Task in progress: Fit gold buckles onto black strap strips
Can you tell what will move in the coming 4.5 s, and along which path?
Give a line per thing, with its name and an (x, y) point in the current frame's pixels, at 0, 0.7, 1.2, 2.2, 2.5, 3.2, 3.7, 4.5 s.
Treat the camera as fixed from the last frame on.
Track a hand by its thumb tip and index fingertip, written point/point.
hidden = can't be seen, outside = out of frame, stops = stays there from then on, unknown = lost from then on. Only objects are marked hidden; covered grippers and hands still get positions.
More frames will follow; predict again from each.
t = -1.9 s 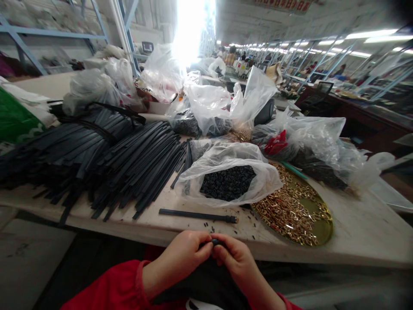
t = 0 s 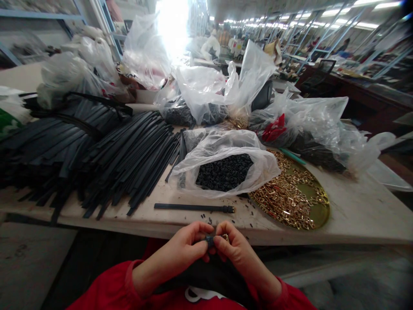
black strap with gold buckle: (210, 242) (210, 253) (213, 245) (216, 239) (189, 220) (194, 208) stops
black strap strip: hidden hidden hidden hidden hidden (176, 146) (146, 238) (186, 225)
left hand: (211, 247)/(215, 233) (211, 259)/(216, 245) (211, 250)/(211, 260) (215, 243)/(216, 256) (208, 220)/(206, 225) (181, 150)/(178, 148) (182, 217)/(181, 217) (198, 206)/(200, 205)
right hand: (214, 237)/(219, 238) (215, 251)/(215, 253) (219, 244)/(215, 245) (220, 240)/(216, 241) (225, 214)/(222, 211) (227, 203)/(228, 199) (223, 198)/(216, 193) (227, 183)/(226, 182)

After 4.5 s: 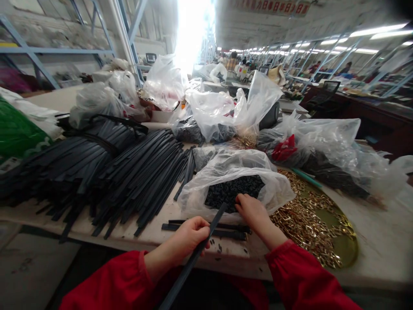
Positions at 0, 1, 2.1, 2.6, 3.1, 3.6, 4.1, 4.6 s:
black strap strip: (196, 253) (201, 244) (206, 239) (209, 253) (215, 265) (220, 252) (223, 250) (217, 258)
small black keeper loop: hidden (241, 202) (222, 234) (219, 247) (222, 262) (223, 250) (224, 249) hidden
left hand: (209, 231)/(211, 230) (209, 242)/(208, 240) (212, 237)/(209, 248) (214, 255)/(213, 269) (220, 269)/(219, 282) (221, 257)/(222, 259) (223, 259)/(230, 249) (226, 267)/(228, 262)
right hand: (237, 205)/(237, 204) (244, 201)/(241, 195) (226, 234)/(227, 236) (220, 252)/(223, 246) (225, 266)/(228, 259) (252, 236)/(248, 236) (279, 217)/(281, 217) (277, 218)/(274, 219)

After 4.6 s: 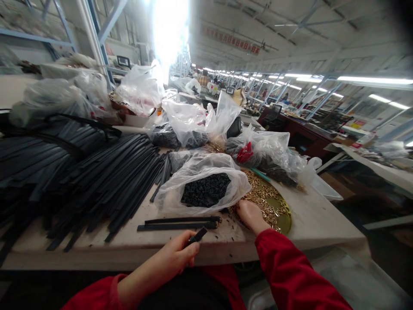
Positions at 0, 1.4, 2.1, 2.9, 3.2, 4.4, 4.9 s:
gold buckle: hidden (209, 220) (195, 235) (196, 243) (197, 243) (193, 246) (193, 247)
left hand: (199, 245)/(201, 244) (195, 236)/(200, 241) (197, 239)/(199, 246) (199, 238)/(194, 248) (201, 238)/(197, 249) (196, 243)/(190, 251) (196, 242)/(190, 252)
right hand: (240, 207)/(239, 209) (210, 220)/(211, 217) (198, 234)/(196, 234) (202, 233)/(202, 238) (205, 230)/(204, 237) (203, 231)/(202, 237) (200, 231)/(201, 238)

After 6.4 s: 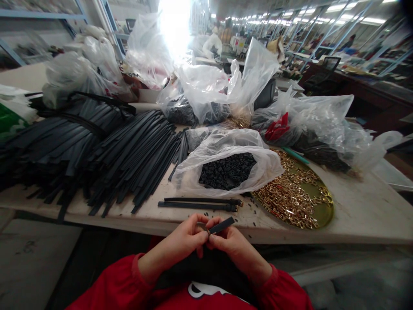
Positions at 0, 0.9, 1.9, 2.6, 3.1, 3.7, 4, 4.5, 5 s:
black strap strip: (213, 230) (206, 233) (209, 208) (212, 236) (216, 230) (213, 229) (213, 230) (203, 222) (213, 228)
gold buckle: (208, 232) hidden hidden hidden hidden hidden hidden (224, 228) (219, 229)
left hand: (212, 234)/(212, 226) (200, 236)/(201, 240) (212, 232)/(213, 246) (206, 242)/(200, 260) (217, 234)/(215, 246) (213, 234)/(213, 247) (216, 234)/(214, 247) (204, 225)/(205, 235) (218, 232)/(221, 234)
right hand: (208, 237)/(210, 229) (231, 213)/(231, 215) (211, 254)/(204, 240) (224, 216)/(221, 222) (227, 212)/(216, 219) (224, 212)/(214, 218) (224, 214)/(213, 220) (225, 224)/(219, 212) (215, 237)/(208, 215)

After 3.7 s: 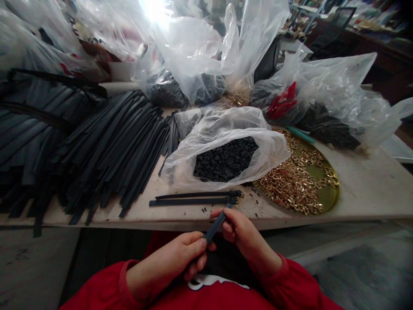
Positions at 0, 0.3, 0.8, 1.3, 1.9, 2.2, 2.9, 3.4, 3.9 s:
black strap strip: (212, 231) (212, 233) (200, 226) (211, 230) (199, 221) (204, 224) stops
gold buckle: hidden hidden (224, 231) (218, 232) (212, 232) (214, 232) (216, 222) (217, 215) (215, 217)
left hand: (211, 240)/(213, 250) (214, 240)/(214, 251) (200, 231)/(202, 240) (217, 237)/(221, 235) (214, 231)/(214, 227) (214, 231)/(214, 232) (208, 236)/(207, 239) (198, 235)/(195, 247) (204, 231)/(203, 242)
right hand: (223, 210)/(212, 217) (223, 212)/(211, 219) (225, 227)/(218, 211) (213, 245)/(205, 217) (213, 246)/(209, 219) (214, 250)/(207, 223) (211, 238)/(212, 238) (224, 216)/(223, 213) (218, 219)/(217, 214)

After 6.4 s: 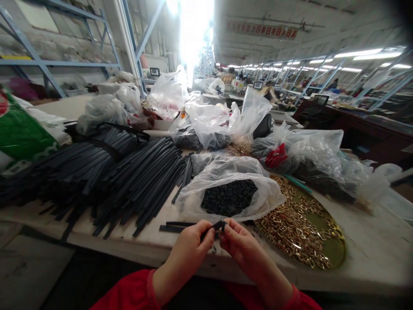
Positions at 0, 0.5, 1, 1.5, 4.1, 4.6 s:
black strap strip: (210, 230) (207, 248) (209, 242) (211, 239) (226, 264) (221, 275)
gold buckle: (221, 229) (215, 250) (220, 243) (220, 243) hidden (221, 268)
left hand: (215, 231)/(216, 239) (210, 250)/(210, 263) (215, 246)/(215, 249) (216, 244)/(218, 247) unknown
right hand: (226, 228)/(225, 231) (221, 244)/(223, 248) (220, 242)/(219, 248) (223, 242)/(221, 248) (230, 266)/(229, 266) (223, 270)/(227, 273)

